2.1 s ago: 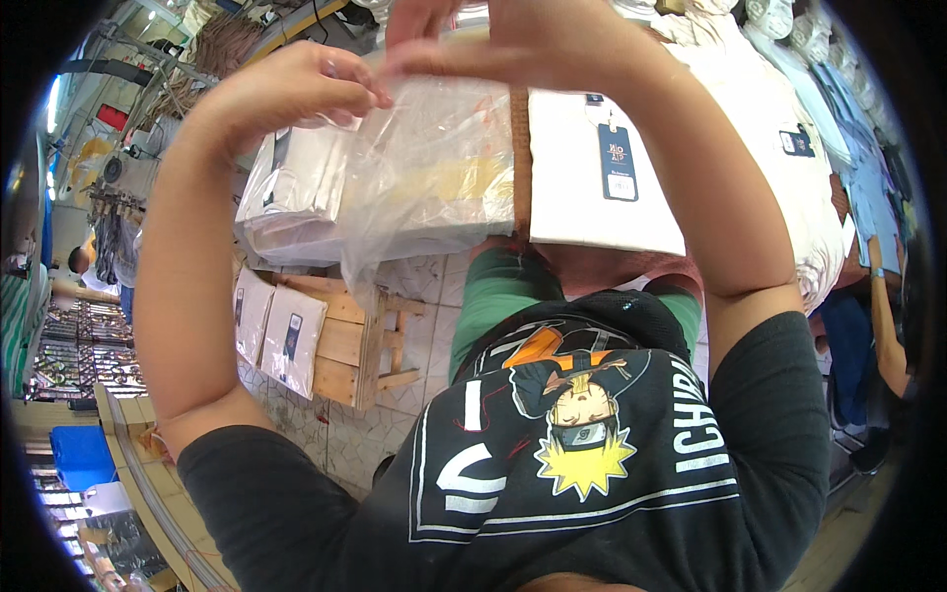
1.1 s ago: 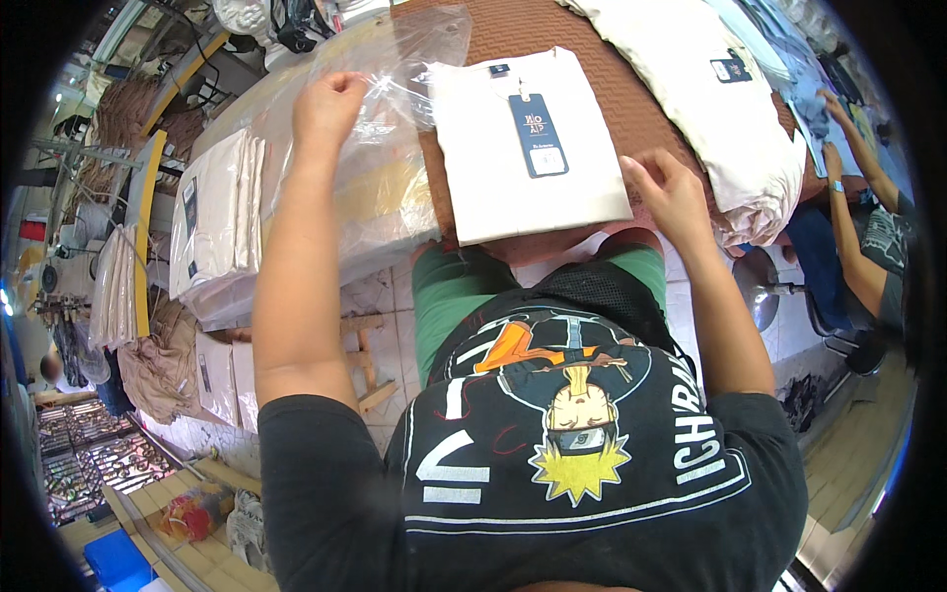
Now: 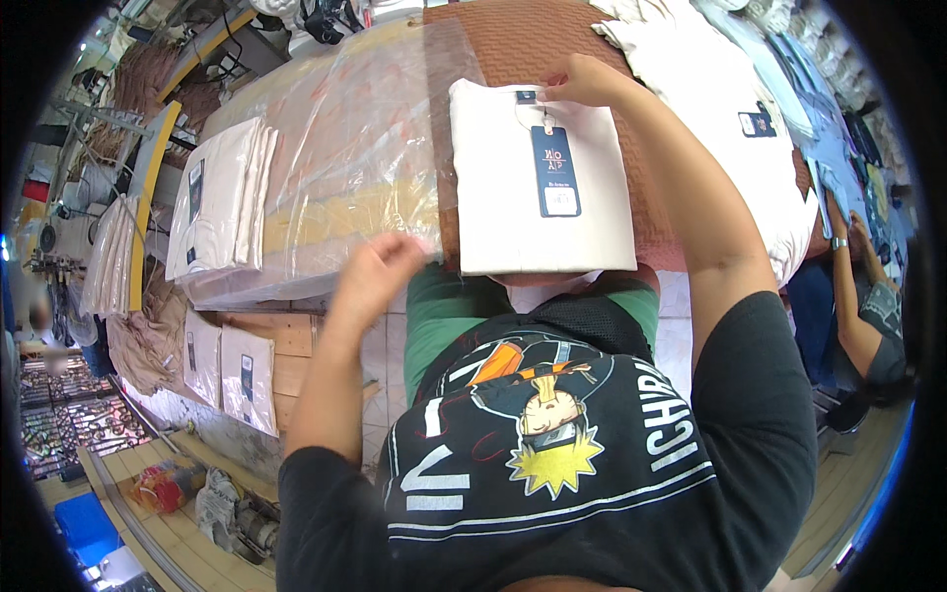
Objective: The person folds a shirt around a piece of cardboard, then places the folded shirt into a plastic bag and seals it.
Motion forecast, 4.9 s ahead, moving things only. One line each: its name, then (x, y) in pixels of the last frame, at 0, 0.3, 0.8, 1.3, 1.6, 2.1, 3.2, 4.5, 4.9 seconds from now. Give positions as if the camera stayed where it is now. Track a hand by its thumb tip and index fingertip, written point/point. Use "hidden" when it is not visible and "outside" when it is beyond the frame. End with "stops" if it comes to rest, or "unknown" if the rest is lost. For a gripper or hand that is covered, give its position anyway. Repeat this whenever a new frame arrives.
folded cream shirt with navy tag: (543, 178) (543, 176) (564, 180) (557, 192) (578, 186) (575, 184) (589, 175) (563, 163) (560, 150)
left hand: (433, 243)/(428, 240) (504, 265)/(514, 271) (473, 196)/(484, 207) (428, 170)/(424, 141) (445, 155)/(446, 122) (431, 148)/(433, 127) (473, 122)/(460, 125) (455, 193)/(453, 180) (445, 173)/(439, 172)
right hand: (549, 101)/(553, 83) (546, 108)/(547, 96) (618, 138)/(625, 141) (614, 226)/(610, 164) (563, 264)/(533, 217) (569, 255)/(537, 217) (566, 244)/(538, 206) (510, 205)/(492, 178) (485, 167)/(479, 142)

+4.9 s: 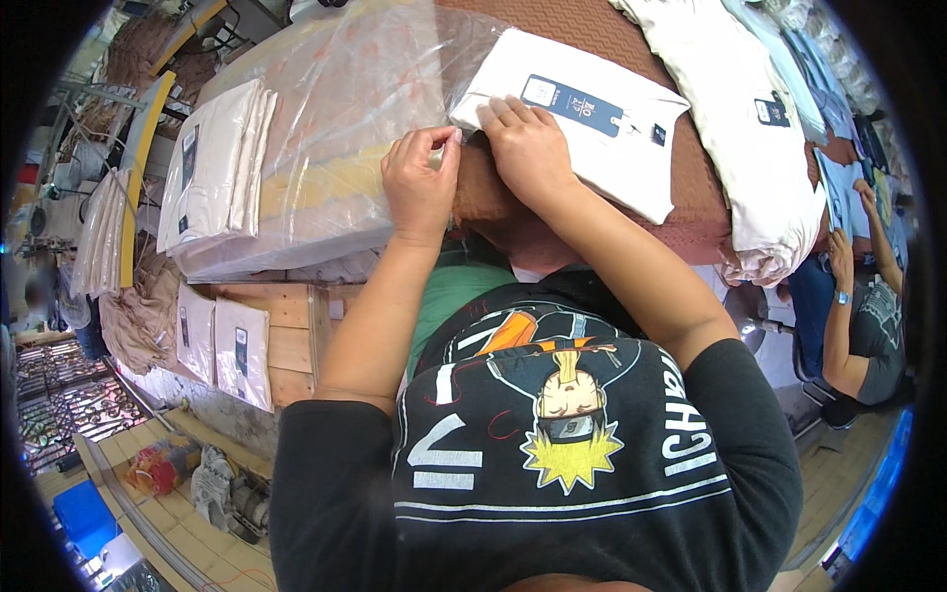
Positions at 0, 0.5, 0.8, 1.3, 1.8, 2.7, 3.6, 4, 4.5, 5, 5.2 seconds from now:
folded cream shirt with navy tag: (577, 117) (583, 112) (615, 115) (613, 117) (599, 120) (566, 82) (514, 75) (474, 38) (429, 12) (431, 32) (445, 50)
clear plastic bag: (397, 84) (395, 82) (400, 81) (389, 75) (408, 72) (439, 57) (446, 65) (444, 48) (446, 36) (455, 60) (469, 78)
left hand: (455, 136)/(448, 134) (479, 149)/(477, 140) (500, 130)/(485, 88) (499, 104)/(501, 83) (524, 85)/(520, 77) (566, 59)/(569, 57) (479, 116)/(482, 106) (479, 109)/(486, 96) (480, 111)/(490, 94) (504, 150)/(518, 130) (542, 177)/(555, 149)
right hand: (497, 132)/(490, 107) (484, 137)/(491, 114) (662, 139)/(670, 124) (648, 142)/(641, 147) (594, 166)/(587, 163) (569, 154)/(563, 144) (537, 139)/(535, 132) (504, 103)/(504, 97) (465, 64)/(472, 67) (466, 77)/(470, 77) (481, 98)/(479, 95)

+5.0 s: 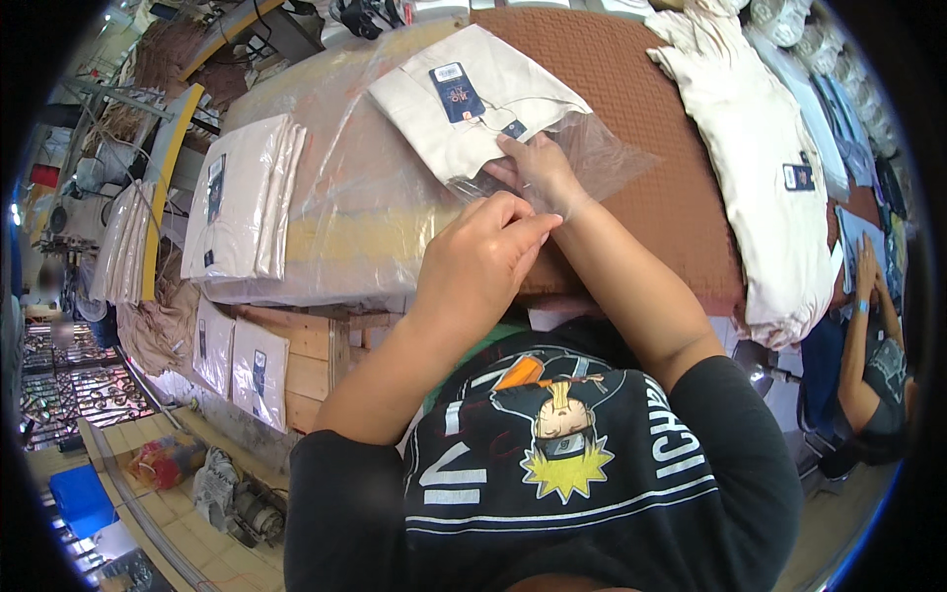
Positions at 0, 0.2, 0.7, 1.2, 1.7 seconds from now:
folded cream shirt with navy tag: (469, 101) (483, 129) (508, 155) (510, 157) (473, 132)
clear plastic bag: (490, 123) (505, 155) (527, 186) (527, 186) (498, 172)
left hand: (535, 237)/(550, 219) (570, 286)/(585, 262) outside (385, 178)/(397, 157) (521, 180)/(484, 137)
right hand: (500, 135)/(503, 133) (514, 161)/(511, 155) (548, 198)/(544, 181) (662, 299)/(658, 254) (519, 153)/(523, 104)

